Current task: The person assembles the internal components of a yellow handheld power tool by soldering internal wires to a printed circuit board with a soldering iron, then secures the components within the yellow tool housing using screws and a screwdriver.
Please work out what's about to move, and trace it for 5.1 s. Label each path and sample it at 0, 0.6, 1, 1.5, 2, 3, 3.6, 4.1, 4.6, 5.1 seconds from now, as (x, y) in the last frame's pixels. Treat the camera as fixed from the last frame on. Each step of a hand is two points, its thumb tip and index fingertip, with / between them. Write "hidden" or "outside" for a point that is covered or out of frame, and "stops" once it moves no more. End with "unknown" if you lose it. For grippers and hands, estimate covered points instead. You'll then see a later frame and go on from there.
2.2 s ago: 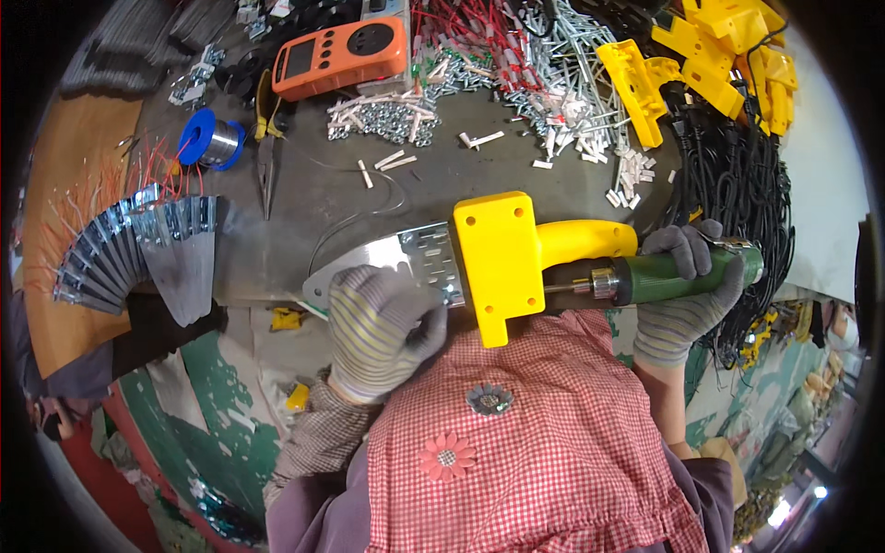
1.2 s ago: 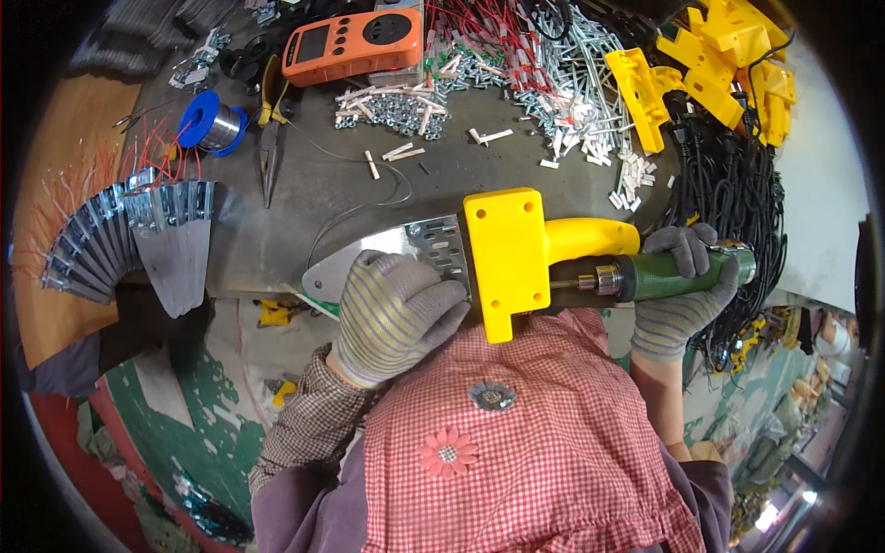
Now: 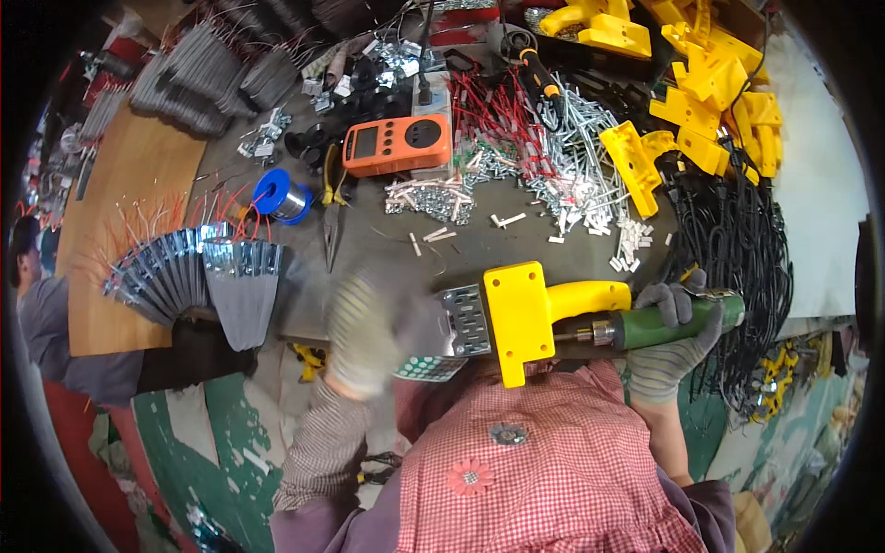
yellow welding tool with metal plate: (519, 314) (519, 314) (519, 314) (519, 314) (519, 314) (519, 314) (511, 319) (408, 260) (385, 246) (339, 256)
green electric screwdriver: (666, 322) (658, 327) (659, 322) (661, 322) (656, 320) (767, 217) (765, 247) stops
yellow and black pliers: (332, 202) (323, 172) (244, 283) (430, 390) (414, 392) (309, 269) (310, 281) stops
black power cord with plug: hidden hidden hidden hidden hidden (666, 271) (686, 232) (515, 150) (404, 136) (407, 132)
left hand: (424, 298)/(418, 279) (348, 189)/(325, 186) (223, 275)/(186, 237) (471, 374)/(432, 313) (460, 374)/(447, 338) (331, 280)/(312, 254) (426, 363)/(418, 301) (349, 292)/(337, 285) (351, 287)/(335, 277) (352, 325)/(335, 308)
right hand: (724, 308)/(702, 279) (719, 310)/(699, 283) (721, 306)/(698, 281) (721, 308)/(696, 283) (711, 303)/(690, 283) (760, 222)/(772, 207) (704, 184)/(720, 175) (442, 109)/(426, 106) (426, 113)/(424, 117) (287, 130)/(299, 111)

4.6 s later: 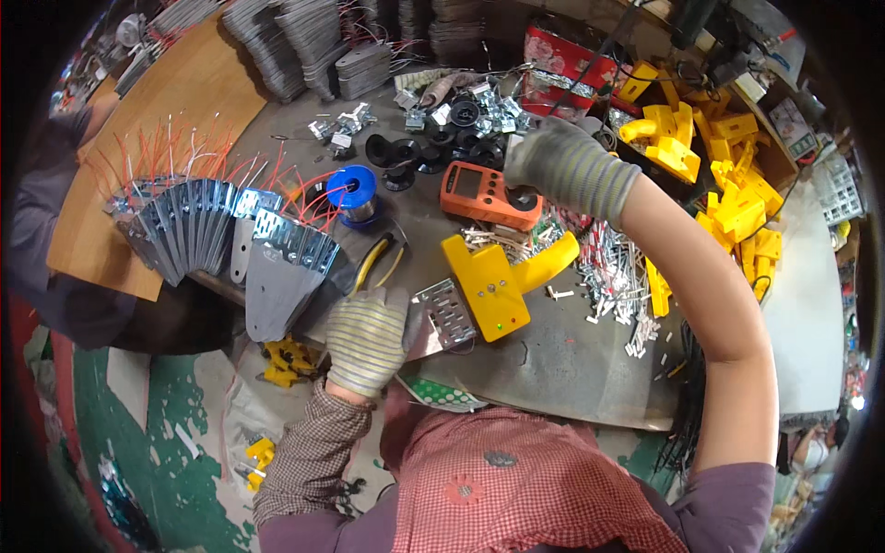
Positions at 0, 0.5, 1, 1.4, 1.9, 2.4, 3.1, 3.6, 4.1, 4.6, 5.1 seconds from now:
yellow welding tool with metal plate: (491, 290) (471, 289) (434, 296) (434, 296) (462, 296) (467, 286) (474, 290) (470, 290) (475, 292) (481, 287) (491, 286)
black round dial knob: hidden (385, 147) (423, 249) (481, 311) (512, 280) (476, 280) (478, 281) (477, 280) (481, 274) (479, 274) (488, 279)
black power cord with plug: (526, 198) (541, 192) (555, 187) (565, 183) stops
left hand: (416, 313)/(403, 298) (421, 351)/(413, 331) (409, 289)/(392, 267) (463, 311)/(449, 300) (456, 347)/(432, 288) (455, 346)/(432, 285) (456, 341)/(433, 286) (458, 345)/(434, 289) (446, 347)/(427, 306) (435, 415)/(431, 396) (444, 408)/(444, 399)
right hand: (537, 182)/(534, 185) (383, 131)/(398, 118) (437, 235)/(455, 218) (492, 303)/(462, 283) (520, 276)/(517, 257) (483, 291)/(483, 274) (488, 288)/(480, 277) (489, 294)/(475, 273) (467, 275)/(512, 266) (482, 274)/(496, 256) (446, 411)/(443, 395)

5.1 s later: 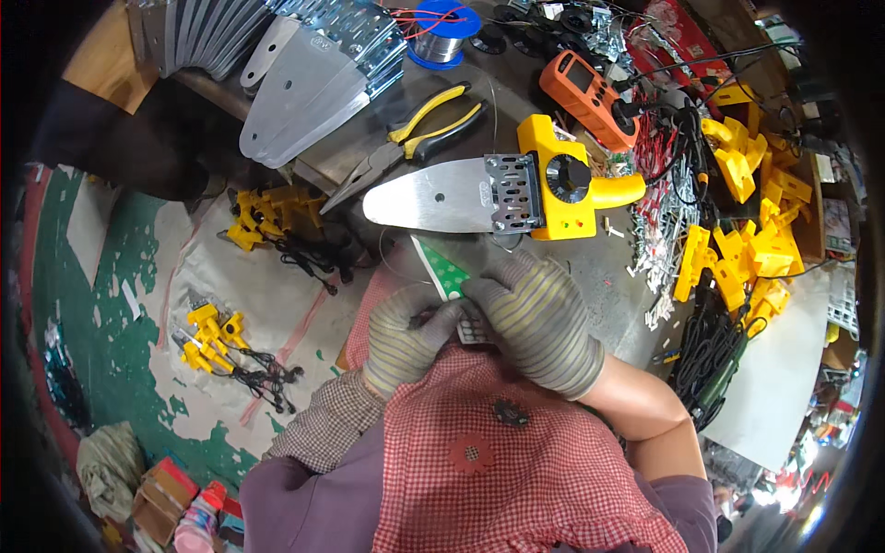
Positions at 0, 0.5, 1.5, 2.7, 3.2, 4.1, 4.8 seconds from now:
yellow welding tool with metal plate: (561, 188) (561, 188) (549, 191) (666, 426) (639, 512) (648, 527) (711, 464)
black round dial knob: (567, 177) (567, 177) (558, 177) (659, 449) (647, 517) (653, 540) (717, 467)
green sticker sheet: (451, 282) (462, 303) (441, 296) (441, 296) (441, 296) hidden hidden
black power cord with plug: (664, 127) (664, 127) (664, 127) (703, 507) (619, 513) (587, 547) hidden
left hand: (459, 310)/(460, 299) (444, 317)/(439, 301) (476, 240)/(499, 151) (635, 420)/(719, 400) (643, 497)/(683, 497) (682, 465)/(706, 461) (627, 403)/(665, 397)
right hand: (476, 314)/(480, 292) (546, 285)/(553, 274) (621, 260)/(624, 238) (722, 475)/(730, 478) (632, 530)/(628, 522) (627, 543)/(629, 536) (705, 468)/(703, 476)

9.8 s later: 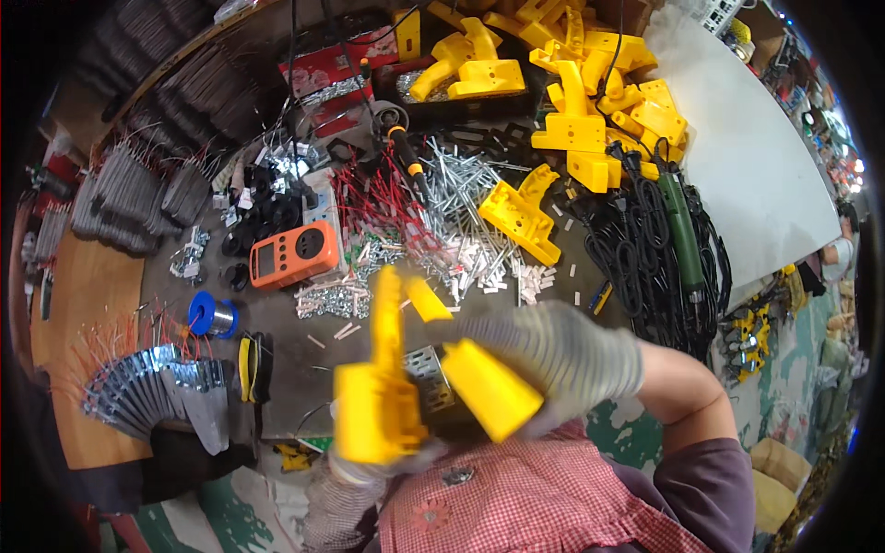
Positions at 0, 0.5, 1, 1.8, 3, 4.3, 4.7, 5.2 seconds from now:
yellow plastic housing half: (376, 394) (321, 373) (366, 374) (384, 333) (360, 353) (402, 344) (425, 360) (448, 343)
yellow plastic housing half: (484, 380) (481, 136) stops
yellow plastic housing half: (521, 218) (510, 198) (489, 143) stops
left hand: (447, 437)/(430, 388) (386, 416)/(351, 367) (362, 417)/(299, 350) (407, 359)/(336, 284) (361, 385)/(304, 347) (401, 377)/(335, 317) (423, 388)/(361, 322) (442, 383)/(363, 293)
right hand: (488, 426)/(439, 314) (509, 229)/(524, 216) (495, 235)/(486, 224) (427, 361)/(420, 347) (531, 254)/(529, 260) (553, 262)/(552, 254) (478, 322)/(471, 303) (505, 355)/(494, 331)

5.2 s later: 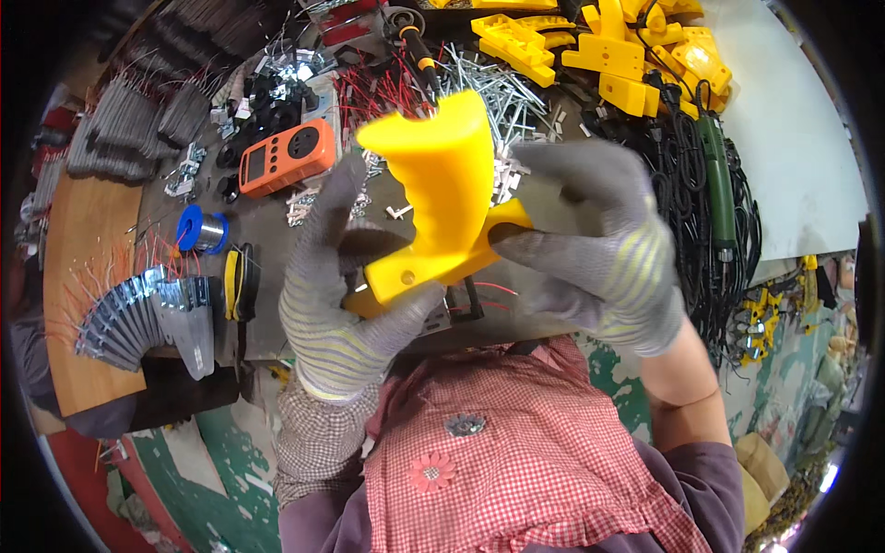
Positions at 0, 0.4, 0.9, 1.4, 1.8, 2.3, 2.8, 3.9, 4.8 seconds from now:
green electric screwdriver: (719, 187) (719, 187) (719, 187) (719, 187) (719, 187) (720, 169) (690, 207) (613, 215) (616, 215)
metal heating plate with red wires: (429, 312) (419, 313) (408, 314) (396, 309) (404, 308) (381, 303) stops
black rectangular gasket: (466, 300) (466, 300) (446, 291) (441, 292) hidden hidden hidden hidden (437, 291)
yellow plastic housing half: (445, 235) (548, 285) (506, 281) (479, 278) (484, 279) (479, 281) stops
left hand: (435, 292)/(348, 174) (488, 308)/(489, 188) (450, 335)/(427, 222) (450, 332)/(427, 220) (464, 347)/(446, 222) (471, 345)/(459, 221) (470, 345)/(460, 228) (458, 319)/(443, 220) (413, 280)/(404, 274)
right hand: (518, 262)/(508, 222) (603, 300)/(583, 272) (551, 299)/(539, 258) (526, 293)/(510, 247) (522, 300)/(505, 249) (720, 204)/(736, 171) (740, 190)/(705, 157) (679, 189)/(641, 169) (684, 190)/(646, 166)

